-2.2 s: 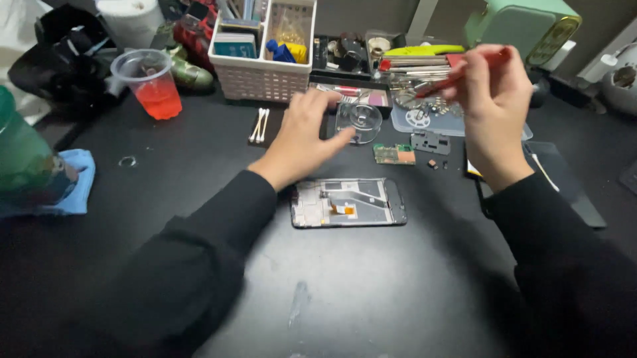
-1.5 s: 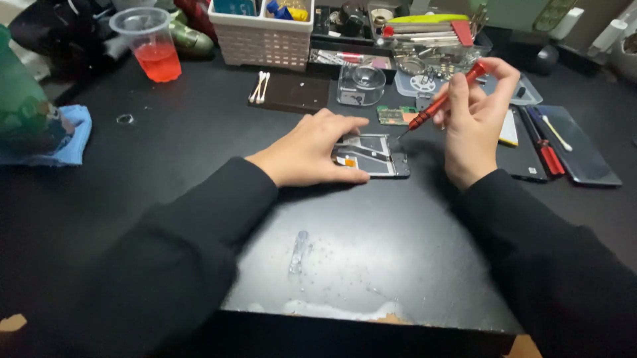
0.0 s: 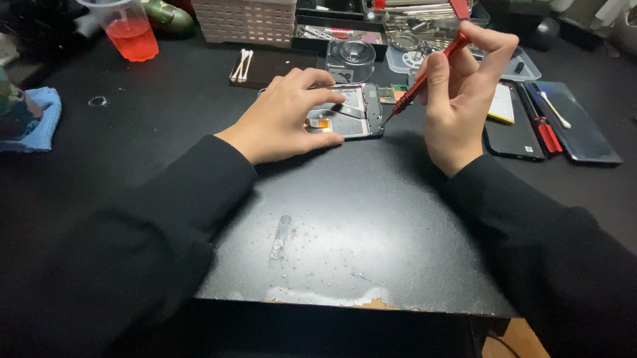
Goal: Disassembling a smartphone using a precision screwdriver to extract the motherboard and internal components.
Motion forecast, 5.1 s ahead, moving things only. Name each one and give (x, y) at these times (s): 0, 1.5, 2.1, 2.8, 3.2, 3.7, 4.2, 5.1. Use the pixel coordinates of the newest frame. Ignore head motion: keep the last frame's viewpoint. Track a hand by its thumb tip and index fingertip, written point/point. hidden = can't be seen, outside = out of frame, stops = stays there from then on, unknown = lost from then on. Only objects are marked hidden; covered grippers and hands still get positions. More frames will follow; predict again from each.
red precision screwdriver: (424, 80) (411, 67) (412, 79) stops
left hand: (340, 142)/(343, 103) (339, 143)/(340, 116) (336, 148)/(338, 121) stops
right hand: (436, 52)/(460, 40) (399, 76)/(423, 21) (392, 82)/(428, 36) (388, 86)/(414, 33) (381, 90)/(417, 34) (393, 84)/(420, 25) (393, 80)/(418, 19) (396, 82)/(419, 26)

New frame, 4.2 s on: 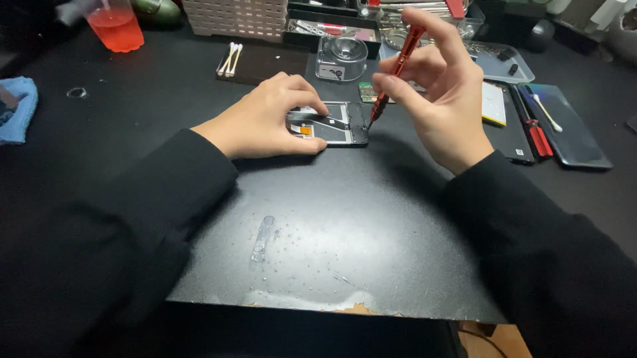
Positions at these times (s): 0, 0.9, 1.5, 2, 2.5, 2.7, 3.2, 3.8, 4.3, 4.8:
red precision screwdriver: (395, 73) (399, 75) (387, 131) (363, 142) (364, 142) (367, 139) (390, 102) (396, 76) (392, 80) (390, 82)
right hand: (382, 79)/(407, 15) (385, 80)/(409, 23) (381, 138)/(368, 137) (384, 130)/(380, 133) (370, 138)/(380, 128) (374, 139)/(378, 134) (378, 112)/(380, 109) (388, 73)/(416, 29) (384, 75)/(413, 32) (383, 75)/(411, 35)

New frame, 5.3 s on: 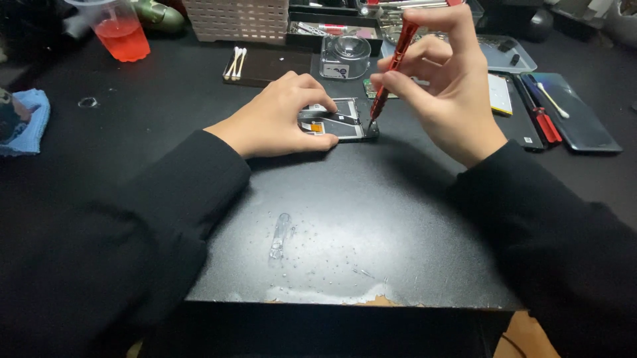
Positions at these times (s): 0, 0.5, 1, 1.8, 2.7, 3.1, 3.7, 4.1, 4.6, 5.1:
red precision screwdriver: (392, 70) (392, 69) (430, 56) (376, 111) (380, 11) (377, 0) (395, 109) (394, 113) (388, 116) (382, 107)
left hand: (335, 143)/(335, 118) (340, 144)/(338, 102) (338, 144)/(337, 101) (340, 144)/(333, 96) (336, 143)/(334, 102) stops
right hand: (382, 77)/(409, 27) (388, 76)/(408, 23) (407, 69)/(419, 26) (367, 128)/(371, 129) (370, 27)/(387, 43) (371, 13)/(372, 24) (381, 127)/(391, 123) (378, 132)/(381, 131) (381, 134)/(381, 130) (379, 133)/(376, 126)

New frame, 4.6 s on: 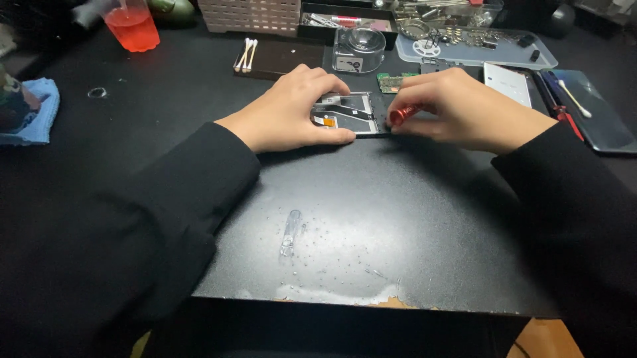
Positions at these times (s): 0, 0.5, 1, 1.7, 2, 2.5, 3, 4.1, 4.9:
red precision screwdriver: (404, 113) (398, 103) (430, 69) (425, 69) (422, 67) (420, 64) (423, 67) (390, 112) (390, 114)
right hand: (396, 132)/(396, 127) (394, 130)/(390, 123) (446, 22)/(438, 32) (426, 45)/(451, 15) (427, 44)/(454, 1) (408, 60)/(446, 7) (408, 61)/(456, 12) (391, 116)/(403, 116) (395, 119)/(409, 119)

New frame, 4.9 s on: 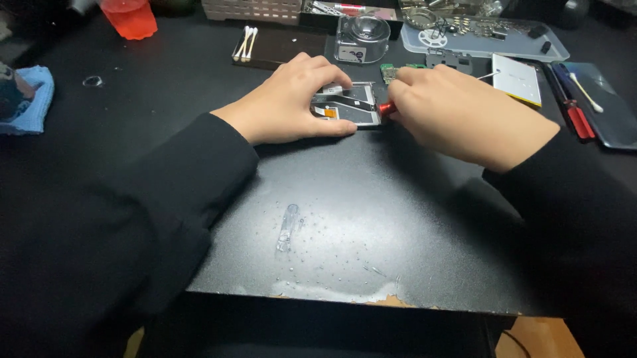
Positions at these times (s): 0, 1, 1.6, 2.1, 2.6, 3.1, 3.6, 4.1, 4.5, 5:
red precision screwdriver: (393, 106) (408, 12) (423, 40) (420, 65) (489, 38) (448, 42) (446, 43) (438, 47) (422, 38) (419, 31)
opened smartphone frame: (338, 105) (337, 105) (335, 104) (338, 99) (341, 100) (342, 100) (350, 113) stops
left hand: (351, 132)/(350, 94) (352, 131)/(350, 93) (350, 132)/(352, 79) (354, 137)/(361, 67) (354, 138)/(363, 81) (355, 135)/(362, 95) (359, 141)/(365, 110) stops
right hand: (398, 111)/(412, 111) (395, 32)/(405, 37) (411, 45)/(390, 49) (409, 72)/(388, 67) outside outside (469, 5)/outside (460, 10)/outside (410, 28)/(452, 4) (404, 29)/outside

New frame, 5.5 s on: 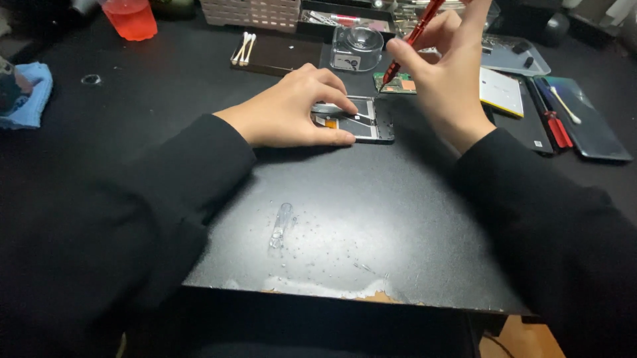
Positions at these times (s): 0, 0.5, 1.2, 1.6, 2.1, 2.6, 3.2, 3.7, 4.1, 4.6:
red precision screwdriver: (410, 42) (408, 44) (420, 40) (409, 51) (412, 62) (411, 54) (413, 57) (409, 61) (413, 62) (421, 61)
opened smartphone frame: (339, 117) (340, 118) (342, 117) (348, 132) stops
left hand: (350, 143)/(356, 118) (351, 144)/(356, 120) (352, 144)/(357, 120) (357, 161)/(361, 135) (357, 164)/(357, 140) stops
right hand: (392, 43)/outside (397, 45)/outside (401, 50)/(435, 11) (391, 61)/(417, 11) (399, 64)/(432, 10) (406, 53)/outside (399, 57)/outside (396, 61)/(422, 22) (388, 65)/(428, 25) (400, 62)/(436, 27)

